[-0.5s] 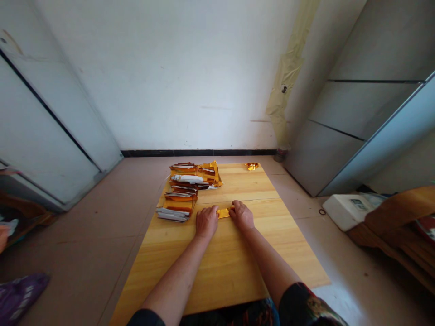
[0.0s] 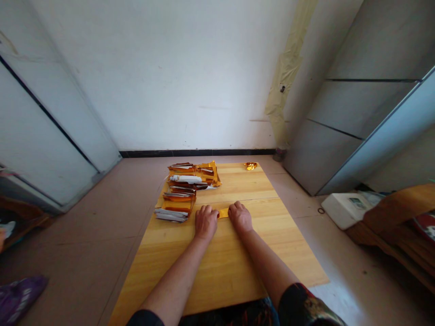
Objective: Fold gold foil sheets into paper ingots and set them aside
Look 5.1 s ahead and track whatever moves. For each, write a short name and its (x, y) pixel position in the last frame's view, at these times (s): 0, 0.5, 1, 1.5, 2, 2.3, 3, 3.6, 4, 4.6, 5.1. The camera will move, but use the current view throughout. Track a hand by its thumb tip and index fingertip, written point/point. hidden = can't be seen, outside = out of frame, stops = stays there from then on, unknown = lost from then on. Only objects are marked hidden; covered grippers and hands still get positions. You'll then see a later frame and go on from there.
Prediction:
left hand: (217, 214)/(218, 216) (218, 218)/(220, 219) (215, 223)/(221, 220) (214, 224)/(221, 220) (215, 224)/(221, 220) (216, 221)/(221, 221) (215, 216)/(218, 214) (209, 214)/(215, 206) (212, 216)/(215, 209) (212, 216)/(216, 212) (212, 216)/(215, 214)
right hand: (231, 209)/(231, 212) (229, 212)/(228, 215) (225, 214)/(228, 213) (234, 214)/(230, 213) (240, 212)/(234, 211) (233, 212)/(228, 209) (229, 216)/(225, 215) stops

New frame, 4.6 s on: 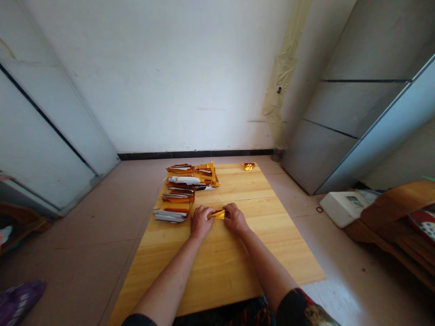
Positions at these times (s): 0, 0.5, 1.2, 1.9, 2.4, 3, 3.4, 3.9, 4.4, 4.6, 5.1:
gold foil sheet with white backing: (218, 215) (218, 214) (217, 214) (225, 216) stops
left hand: (211, 216)/(215, 212) (211, 217)/(214, 215) (211, 216)/(214, 217) (215, 225)/(222, 219) (220, 221)/(221, 222) (219, 217)/(220, 218) stops
right hand: (228, 217)/(221, 210) (228, 218)/(222, 212) (222, 214)/(220, 212) (232, 221)/(232, 224) (237, 220)/(235, 221) (238, 213)/(239, 217) (239, 214)/(240, 219) (238, 214)/(238, 215) stops

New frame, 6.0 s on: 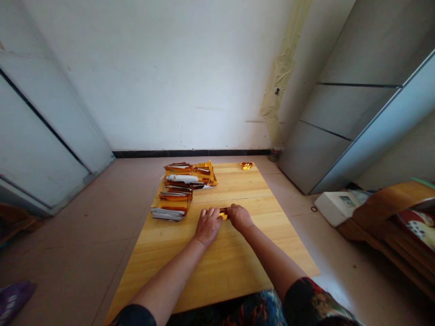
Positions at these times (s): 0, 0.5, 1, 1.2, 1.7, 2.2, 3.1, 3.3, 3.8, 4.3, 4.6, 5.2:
left hand: (221, 219)/(222, 221) (219, 223)/(222, 221) (218, 226)/(222, 223) (218, 226)/(222, 224) (217, 226)/(221, 224) (211, 220)/(216, 219) (210, 219)/(212, 216) (207, 219)/(212, 216) (213, 217)/(214, 216) (213, 218)/(214, 206) (213, 219)/(215, 209) (210, 221)/(216, 213)
right hand: (230, 214)/(227, 214) (228, 215)/(228, 213) (229, 218)/(229, 215) (236, 217)/(233, 216) (243, 214)/(239, 214) (227, 215)/(224, 216) (227, 216)/(223, 217) (226, 214)/(224, 216) (223, 216)/(224, 214) (234, 213)/(232, 203) (234, 211)/(231, 212) (235, 219)/(230, 215)

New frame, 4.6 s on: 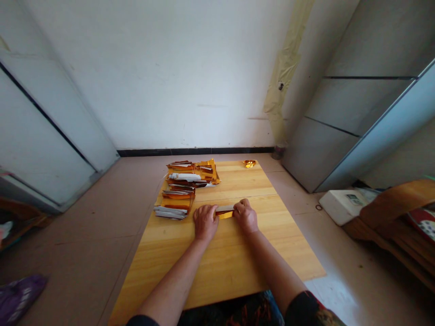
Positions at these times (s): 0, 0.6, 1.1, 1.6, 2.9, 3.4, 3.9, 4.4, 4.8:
left hand: (216, 217)/(218, 207) (213, 219)/(219, 211) (215, 219)/(221, 214) (214, 219)/(219, 210) (217, 222)/(224, 219) (216, 222)/(223, 220) (215, 227)/(221, 225) (221, 227)/(227, 218) (225, 229)/(229, 219)
right hand: (237, 210)/(234, 211) (238, 217)/(233, 213) (243, 229)/(237, 224) (236, 211)/(233, 202) (234, 210)/(233, 198) (232, 214)/(228, 213) (231, 219)/(231, 222) (229, 226)/(229, 224) (230, 228)/(228, 224)

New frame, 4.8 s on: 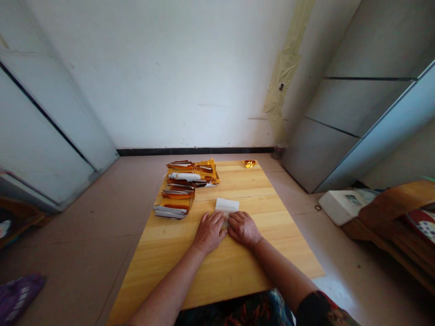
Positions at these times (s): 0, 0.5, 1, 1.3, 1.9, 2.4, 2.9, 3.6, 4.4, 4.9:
right hand: (229, 228)/(228, 224) (241, 208)/(240, 198) (235, 210)/(232, 200) (234, 211)/(228, 207) (227, 215)/(225, 212) (228, 217)/(225, 212) (236, 224)/(232, 219) (234, 222)/(229, 219) (234, 214)/(227, 211) (231, 212)/(225, 210)

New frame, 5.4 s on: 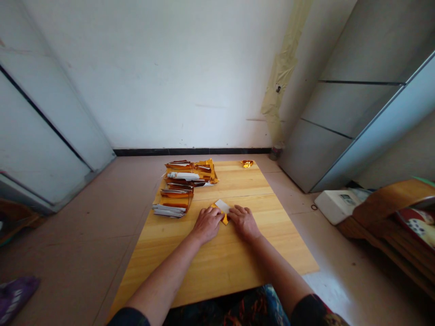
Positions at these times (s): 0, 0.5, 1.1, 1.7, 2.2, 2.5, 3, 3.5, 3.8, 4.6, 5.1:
left hand: (218, 221)/(225, 218) (220, 219)/(224, 214) stops
right hand: (231, 219)/(226, 217) (227, 222)/(226, 219) (227, 218)/(227, 220) (231, 216)/(229, 217) (230, 213)/(229, 214) (229, 211)/(231, 214) (231, 212)/(231, 214) (231, 213)/(231, 213) (231, 213)/(231, 214) (235, 211)/(230, 209) (229, 215)/(226, 215)

